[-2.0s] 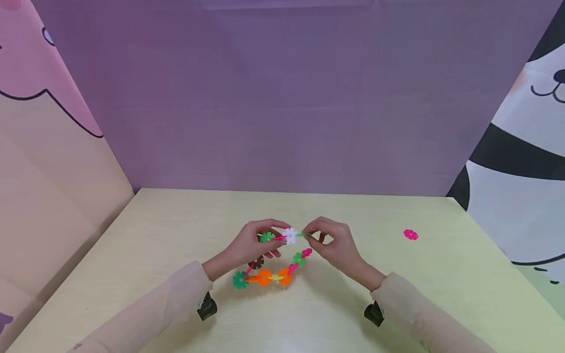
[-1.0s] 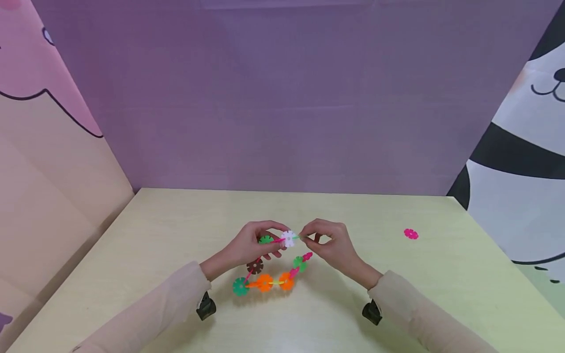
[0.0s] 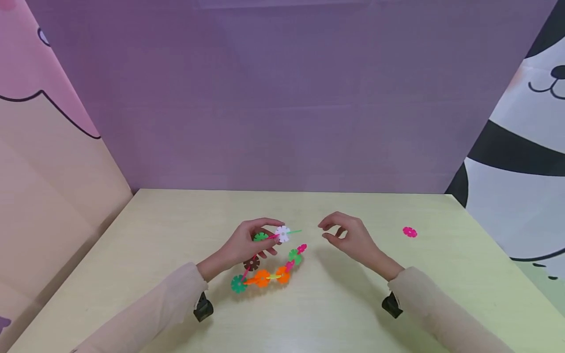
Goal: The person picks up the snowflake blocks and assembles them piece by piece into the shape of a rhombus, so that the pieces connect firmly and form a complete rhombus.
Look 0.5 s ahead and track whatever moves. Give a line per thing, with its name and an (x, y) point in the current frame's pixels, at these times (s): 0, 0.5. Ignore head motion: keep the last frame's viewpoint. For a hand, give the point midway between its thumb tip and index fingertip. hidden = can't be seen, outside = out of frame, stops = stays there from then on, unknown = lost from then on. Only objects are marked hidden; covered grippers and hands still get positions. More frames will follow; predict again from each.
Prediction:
right hand: (331, 229) (366, 228)

